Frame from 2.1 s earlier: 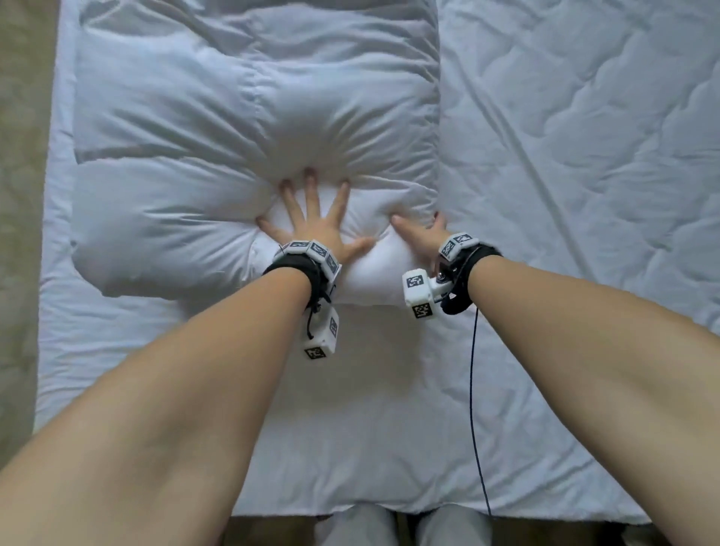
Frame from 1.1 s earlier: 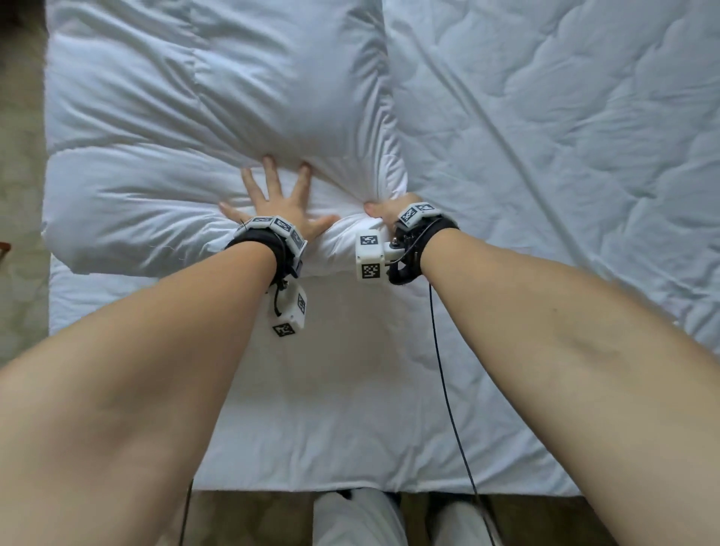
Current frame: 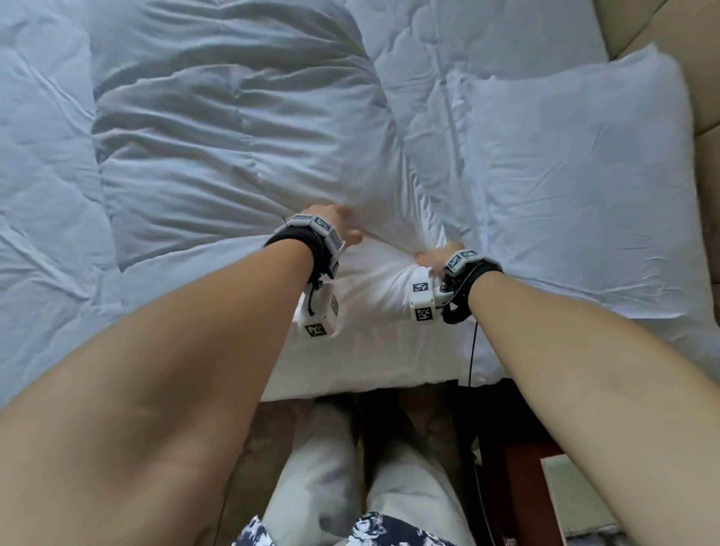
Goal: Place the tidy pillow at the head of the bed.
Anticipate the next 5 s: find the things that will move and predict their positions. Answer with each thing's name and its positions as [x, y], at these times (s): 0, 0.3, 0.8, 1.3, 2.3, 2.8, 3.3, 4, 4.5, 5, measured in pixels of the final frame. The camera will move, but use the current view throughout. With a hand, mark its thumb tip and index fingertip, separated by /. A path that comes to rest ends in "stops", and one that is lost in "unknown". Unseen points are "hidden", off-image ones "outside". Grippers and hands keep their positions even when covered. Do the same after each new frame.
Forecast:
folded white duvet: [248, 169] [245, 146] [247, 144] [270, 163] [398, 182] [399, 191] [389, 185] [423, 169] [424, 130] [449, 149]
white pillow: [579, 197] [579, 197] [579, 197] [579, 197] [579, 197] [579, 197] [579, 197] [579, 197] [579, 197] [583, 214]
left hand: [363, 239]/[351, 217] [352, 195]/[337, 166] [339, 174]/[295, 136] [366, 180]/[321, 144] [499, 207]/[466, 160] [474, 101]/[447, 65] [420, 87]/[376, 69] [479, 65]/[437, 36] [511, 115]/[498, 77] [553, 246]/[556, 231]
right hand: [418, 258]/[435, 263] [397, 211]/[429, 215] [374, 180]/[406, 190] [414, 203]/[432, 221] [554, 228]/[542, 222] [502, 117]/[503, 135] [438, 75]/[468, 98] [507, 89]/[522, 95] [546, 143]/[535, 156] [567, 265]/[593, 235]

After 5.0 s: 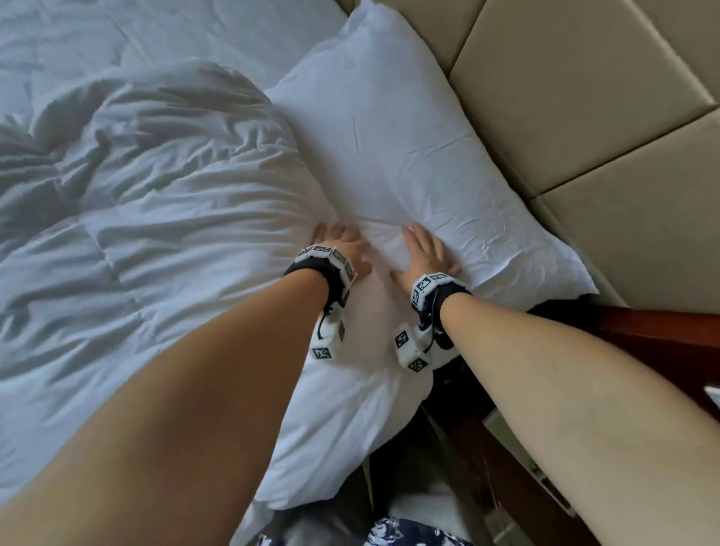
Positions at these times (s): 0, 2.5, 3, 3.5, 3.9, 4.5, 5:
folded white duvet: [180, 259] [239, 179] [239, 179] [239, 179] [190, 245] [211, 215] [397, 162]
white pillow: [416, 169] [405, 84] [394, 92] [399, 126] [389, 126] [395, 122] [446, 52]
left hand: [368, 264]/[369, 240] [617, 147]/[634, 110] [568, 136]/[568, 119] [376, 298]/[368, 239] [361, 271]/[351, 228] [358, 228]/[357, 237] [492, 144]/[490, 155]
right hand: [392, 274]/[400, 229] [594, 212]/[607, 174] [583, 161]/[592, 125] [456, 209]/[515, 139] [487, 182]/[480, 155] [498, 176]/[489, 150] [603, 126]/[593, 101]

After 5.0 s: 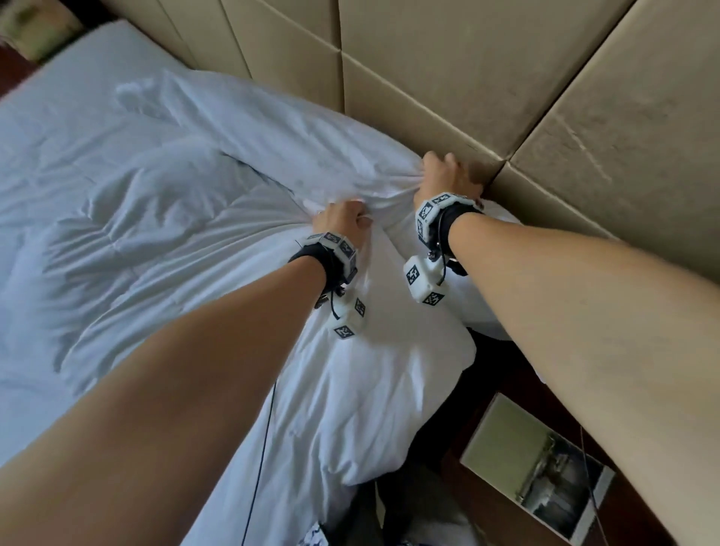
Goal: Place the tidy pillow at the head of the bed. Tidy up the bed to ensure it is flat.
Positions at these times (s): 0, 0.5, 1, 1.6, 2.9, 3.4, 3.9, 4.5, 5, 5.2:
folded white duvet: [231, 270] [236, 268] [232, 295] [245, 304] [235, 266] [255, 219] [231, 219] [256, 328] [256, 328] [243, 312]
white pillow: [326, 152] [334, 162] [350, 190] [373, 223] [371, 205] [378, 197] [358, 186] [360, 188] [320, 137] [299, 123]
left hand: [362, 218]/[367, 225] [366, 232]/[361, 227] [418, 329]/[404, 277] [412, 369]/[400, 313] [414, 295]/[432, 254] [447, 241]/[455, 237] [433, 243]/[450, 234] [347, 235]/[336, 214] [223, 160]/[193, 132] [224, 180]/[186, 150]
right hand: [437, 189]/[426, 173] [431, 212]/[440, 181] [452, 294]/[455, 290] [420, 364]/[444, 374] [426, 359]/[429, 349] [452, 334]/[445, 338] [469, 318]/[474, 305] [371, 248]/[368, 239] [253, 145]/[244, 102] [225, 159]/[235, 85]

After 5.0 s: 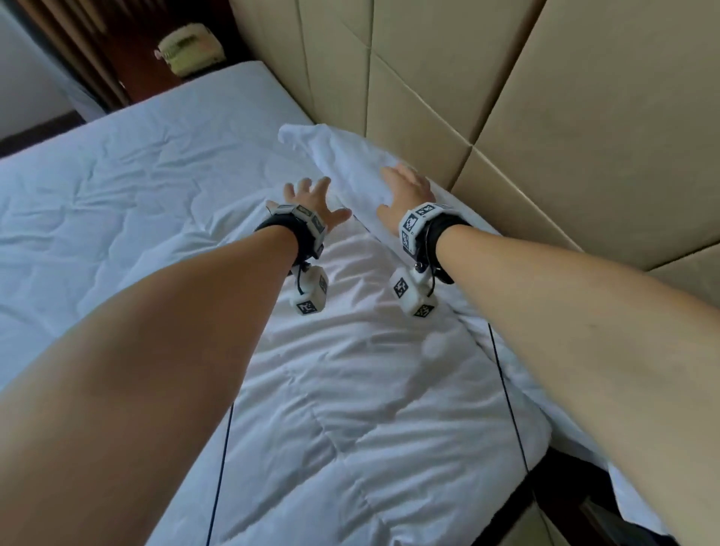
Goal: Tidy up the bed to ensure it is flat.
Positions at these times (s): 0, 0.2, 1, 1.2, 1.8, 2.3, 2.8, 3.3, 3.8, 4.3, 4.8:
folded white duvet: [304, 360] [298, 342] [341, 324] [345, 324] [304, 299] [304, 304] [298, 313] [317, 339] [310, 331] [336, 325] [351, 321]
white pillow: [439, 214] [414, 192] [443, 250] [469, 258] [460, 239] [437, 241] [440, 256] [482, 307] stops
left hand: [346, 211]/[326, 180] [332, 223]/[305, 189] [372, 183]/[373, 193] [381, 184]/[379, 191] [424, 318]/[395, 263] [401, 298]/[405, 304] [396, 319]/[396, 299] [313, 384]/[289, 360] [238, 440]/[197, 427] [271, 428]/[274, 419] [323, 398]/[324, 391]
right hand: [380, 207]/[382, 169] [341, 207]/[369, 149] [418, 158]/[396, 139] [421, 165]/[405, 136] [452, 293]/[477, 238] [476, 275]/[460, 255] [437, 315]/[451, 268] [358, 445]/[376, 368] [262, 482]/[281, 391] [306, 453]/[306, 383] [362, 427]/[362, 355]

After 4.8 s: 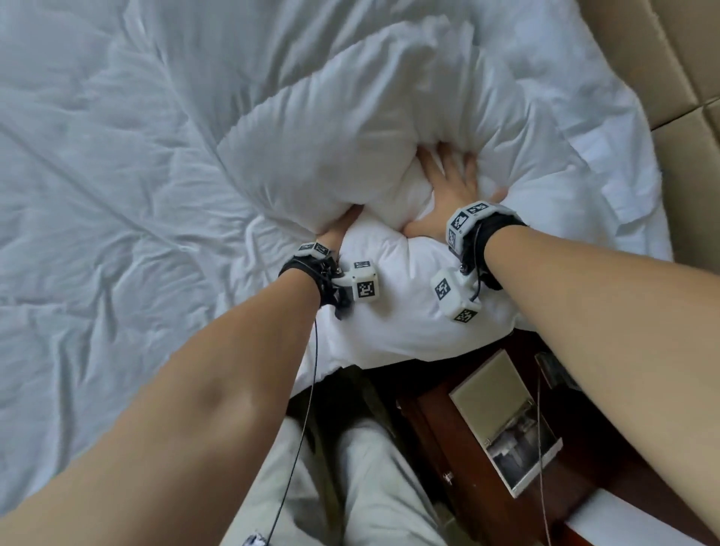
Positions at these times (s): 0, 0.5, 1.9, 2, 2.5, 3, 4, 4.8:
folded white duvet: [377, 146] [350, 133] [378, 141] [379, 139] [363, 112] [337, 118] [340, 167] [341, 186]
white pillow: [574, 113] [574, 113] [550, 78] [552, 72] [541, 58] [507, 45] [510, 42] [482, 52]
left hand: [368, 190]/[345, 207] [341, 191]/[294, 202] [494, 245]/[489, 195] [492, 242]/[492, 194] [484, 194]/[489, 147] [431, 194]/[432, 116] [403, 106]/[419, 40] [396, 120]/[395, 101]
right hand: [407, 227]/[423, 145] [409, 232]/[416, 184] [627, 206]/[620, 200] [642, 193]/[636, 187] [551, 202]/[607, 166] [513, 99]/[532, 52] [449, 53]/outside [433, 59]/[419, 52]

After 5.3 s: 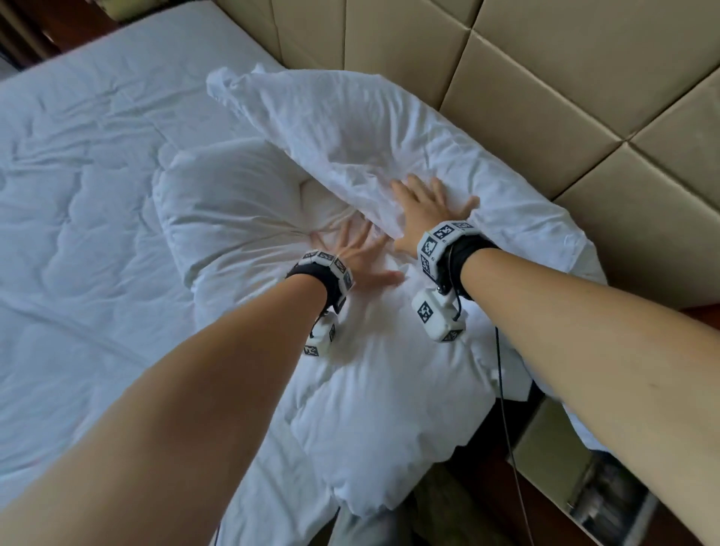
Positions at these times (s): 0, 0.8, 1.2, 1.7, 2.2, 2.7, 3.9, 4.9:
folded white duvet: [304, 265] [320, 259] [338, 282] [337, 296] [332, 291] [337, 329] [322, 317] [330, 301]
white pillow: [433, 169] [424, 170] [451, 201] [468, 232] [484, 257] [493, 260] [488, 294] [498, 269]
left hand: [404, 275]/[391, 229] [460, 285]/[431, 279] [485, 323]/[471, 282] [501, 411]/[497, 337] [493, 371]/[478, 318] [441, 448]/[408, 371] [389, 401]/[311, 402] [410, 362]/[394, 363]
right hand: [391, 242]/[392, 180] [471, 240]/[449, 232] [482, 326]/[494, 253] [537, 323]/[526, 301] [505, 349]/[498, 317] [489, 372]/[487, 321] [472, 378]/[467, 327] [480, 370]/[486, 327]

